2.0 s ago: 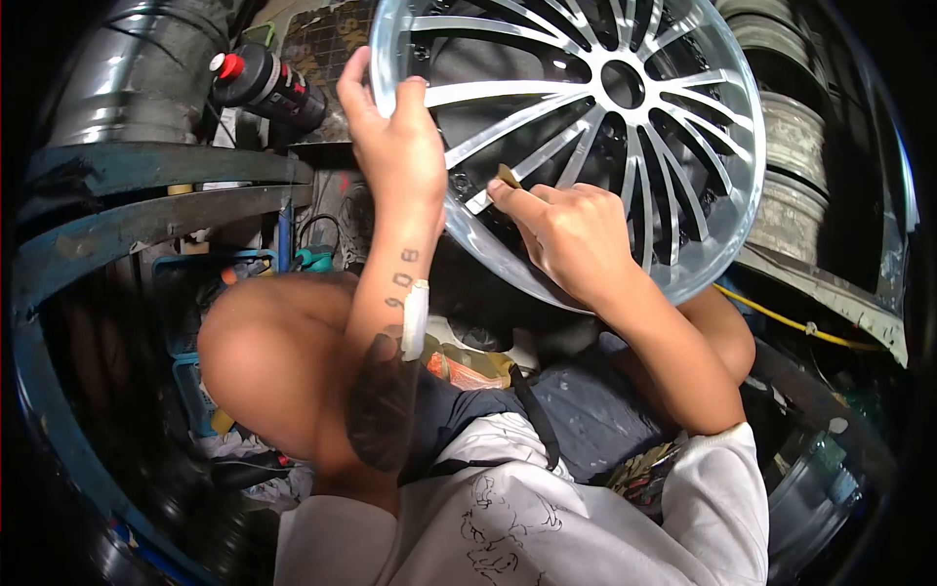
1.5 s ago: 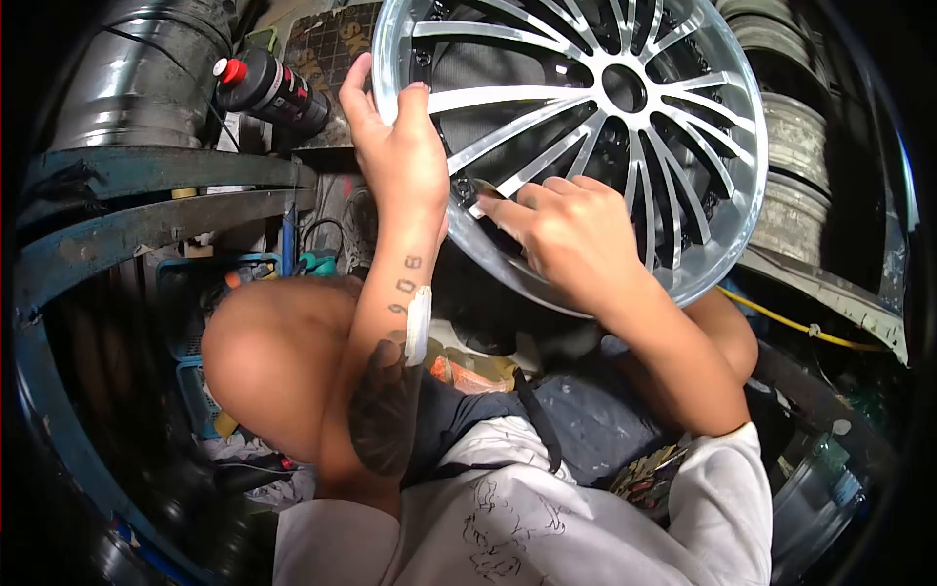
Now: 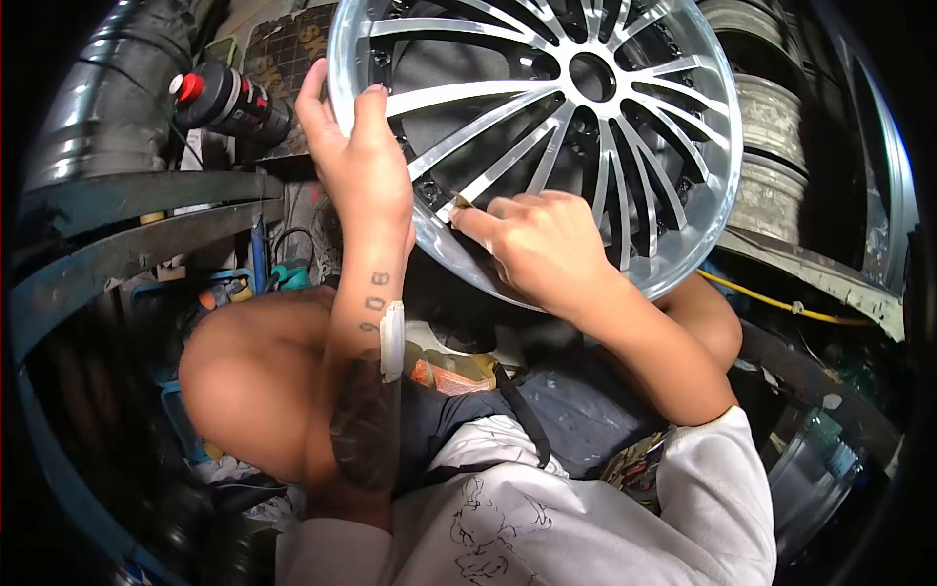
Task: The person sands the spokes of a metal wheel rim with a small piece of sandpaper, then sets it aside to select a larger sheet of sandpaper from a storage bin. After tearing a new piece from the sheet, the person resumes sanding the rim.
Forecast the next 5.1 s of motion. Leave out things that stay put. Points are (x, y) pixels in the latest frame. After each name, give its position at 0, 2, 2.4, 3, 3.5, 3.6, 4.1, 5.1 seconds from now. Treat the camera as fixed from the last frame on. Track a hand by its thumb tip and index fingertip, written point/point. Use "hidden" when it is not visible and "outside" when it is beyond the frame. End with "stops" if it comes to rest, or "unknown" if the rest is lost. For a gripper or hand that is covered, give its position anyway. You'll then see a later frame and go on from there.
small folded piece of sandpaper: (460, 207) (457, 213) (453, 205) (477, 213) (546, 197) (541, 201) (472, 202) (476, 204)
right hand: (494, 232)/(457, 214) (491, 233)/(467, 210) (493, 236)/(463, 209) (511, 242)/(488, 214) (540, 191)/(532, 213) (528, 199)/(537, 218) (494, 229)/(462, 205) (491, 233)/(461, 209)

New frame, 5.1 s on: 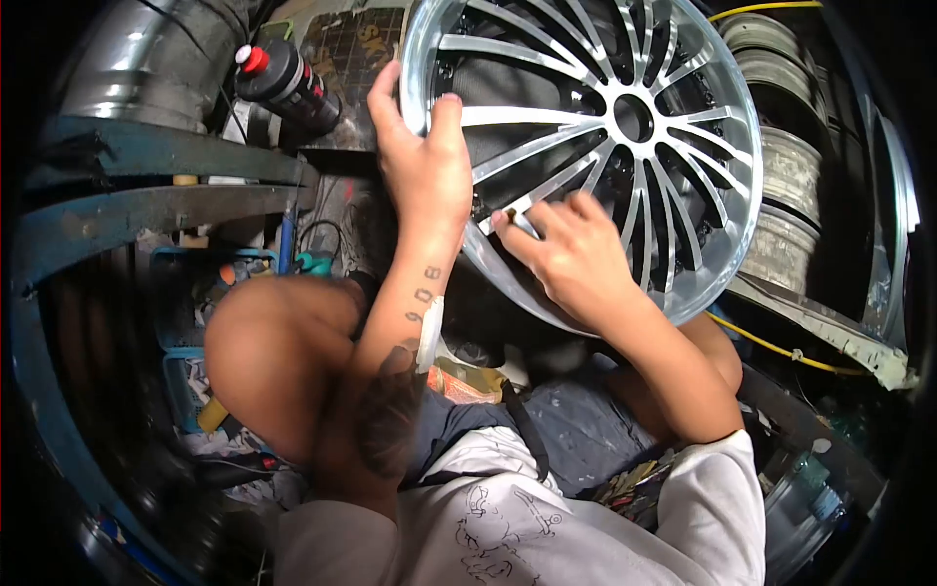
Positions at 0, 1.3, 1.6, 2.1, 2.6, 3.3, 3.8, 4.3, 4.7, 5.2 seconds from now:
small folded piece of sandpaper: (520, 221) (526, 231) (506, 225) (617, 237) (653, 269) (595, 209) (534, 221) (529, 367) (514, 511) (278, 353)
left hand: (447, 90)/(403, 64) (444, 96)/(401, 68) (450, 95)/(404, 68) (508, 194)/(490, 65) (493, 214)/(565, 129) (495, 207)/(589, 115) (490, 199)/(579, 105) (652, 297)/(623, 185) (475, 532)/(470, 515) (273, 352)/(270, 351)
right hand: (530, 250)/(505, 224) (541, 259)/(518, 237) (532, 263)/(503, 240) (622, 277)/(606, 232) (650, 297)/(622, 262) (588, 227)/(610, 235) (560, 265)/(545, 227) (589, 262)/(573, 227) (521, 516)/(551, 456) (416, 494)/(407, 493)

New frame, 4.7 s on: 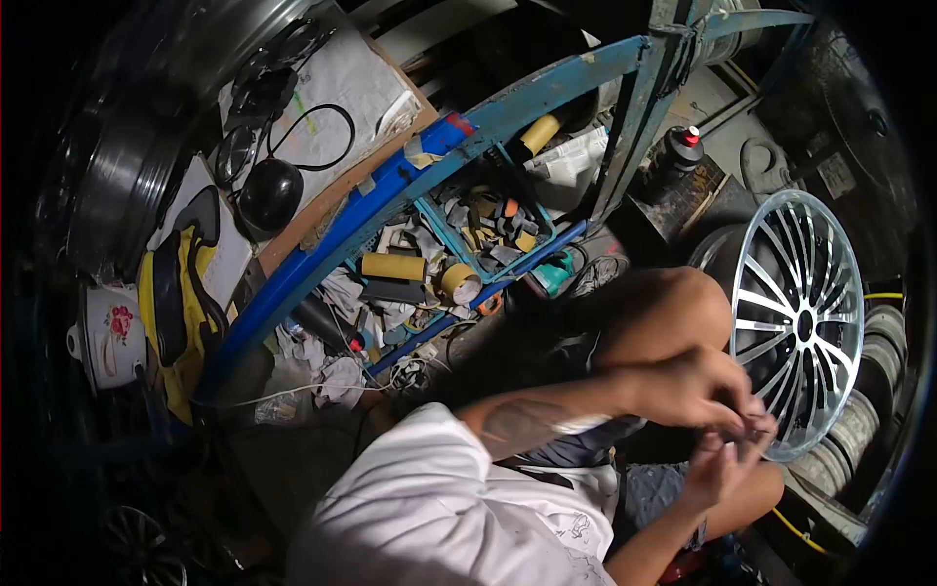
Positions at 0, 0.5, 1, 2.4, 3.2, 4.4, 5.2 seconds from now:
small folded piece of sandpaper: (739, 429) (512, 287) hidden hidden hidden hidden hidden
large yellow-backed sandpaper sheet: (537, 135) (537, 135) (537, 135) (537, 135) (519, 115) (507, 93) (544, 123)
left hand: (730, 424)/(734, 409) (511, 283)/(507, 280) (541, 256)/(555, 233) (478, 236)/(481, 210) (523, 120)/(514, 110) (489, 85)/(490, 67) (549, 102)/(548, 90)
right hand: (730, 445)/(752, 418) (590, 445)/(582, 441) (585, 435)/(578, 433) (591, 441)/(580, 431) (595, 435)/(581, 428) stops

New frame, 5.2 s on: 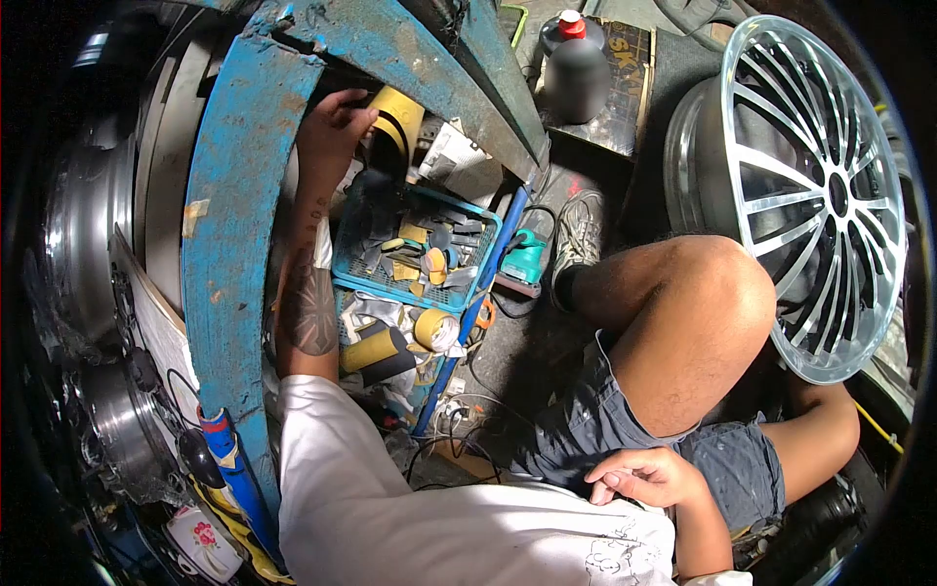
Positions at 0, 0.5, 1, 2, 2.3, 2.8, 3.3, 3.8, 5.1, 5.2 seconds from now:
large yellow-backed sandpaper sheet: (389, 135) (433, 163) (461, 232) (412, 254) (430, 241) (362, 286) (495, 334) (489, 342) (692, 444) (692, 443)
curled yellow-backed sandpaper sheet: hidden (454, 149) (493, 220) (442, 238) (474, 236) (525, 233) stops
left hand: (373, 113)/(367, 97) (491, 235)/(495, 224) (507, 311)/(525, 287) (391, 297)/(398, 291) (413, 311)/(413, 303) (343, 336)/(350, 331) (485, 401)/(506, 389) (423, 416)/(422, 397) (647, 528)/(644, 487) (648, 522)/(642, 482)
right hand: (612, 481)/(589, 481) (613, 480)/(589, 479) (613, 482)/(593, 483) (618, 482)/(597, 482) (616, 483)/(596, 484) (591, 492)/(577, 480) (536, 458)/(579, 386) (600, 479)/(634, 440) (682, 484)/(677, 461) (678, 487)/(673, 464)

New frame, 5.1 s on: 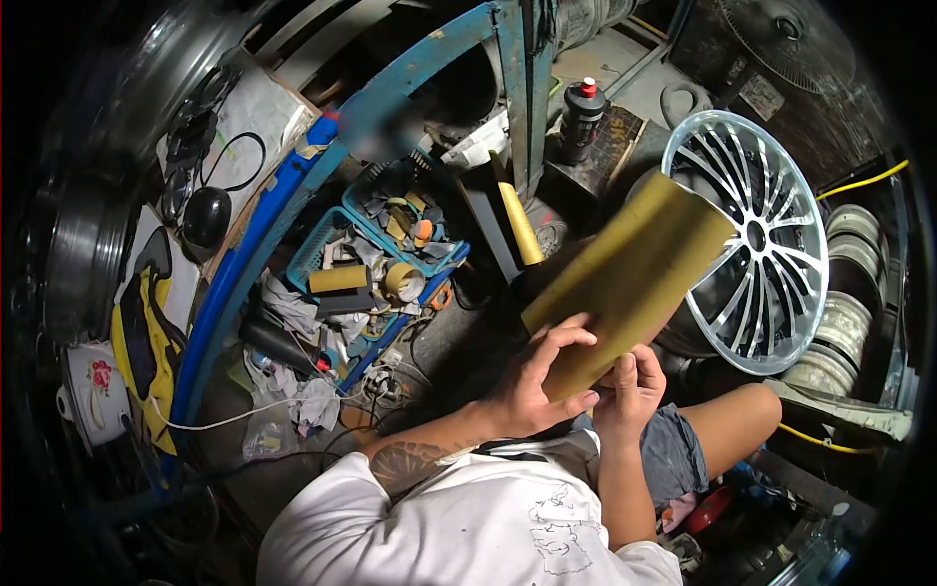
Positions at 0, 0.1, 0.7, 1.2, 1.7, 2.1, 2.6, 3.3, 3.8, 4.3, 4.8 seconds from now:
large yellow-backed sandpaper sheet: (627, 286) (627, 286) (630, 282) (656, 279) (651, 279) (631, 302) (648, 304) (625, 284) (562, 263) (534, 246) (544, 274)
curled yellow-backed sandpaper sheet: (502, 220) (502, 220) (502, 220) (502, 220) (502, 220) (502, 220) (502, 220) (502, 220) (473, 192) (512, 172) (520, 184)
left hand: (593, 397)/(590, 339) (593, 393)/(589, 333) (592, 372)/(586, 334) (593, 347)/(596, 344) (587, 339)/(591, 347) (560, 296)/(587, 304) (618, 426)/(627, 364) (500, 238)/(470, 233) (465, 225)/(455, 228) (539, 360)/(528, 337) (364, 184)/(350, 180)
right hand: (620, 360)/(613, 345) (617, 361)/(610, 348) (605, 346)/(611, 333) (611, 336)/(614, 336) (601, 347)/(618, 335) (644, 350)/(636, 334) (658, 362)/(655, 347) (652, 345)/(657, 336) (585, 331)/(604, 314) (548, 295)/(547, 271) (535, 298)/(542, 281)

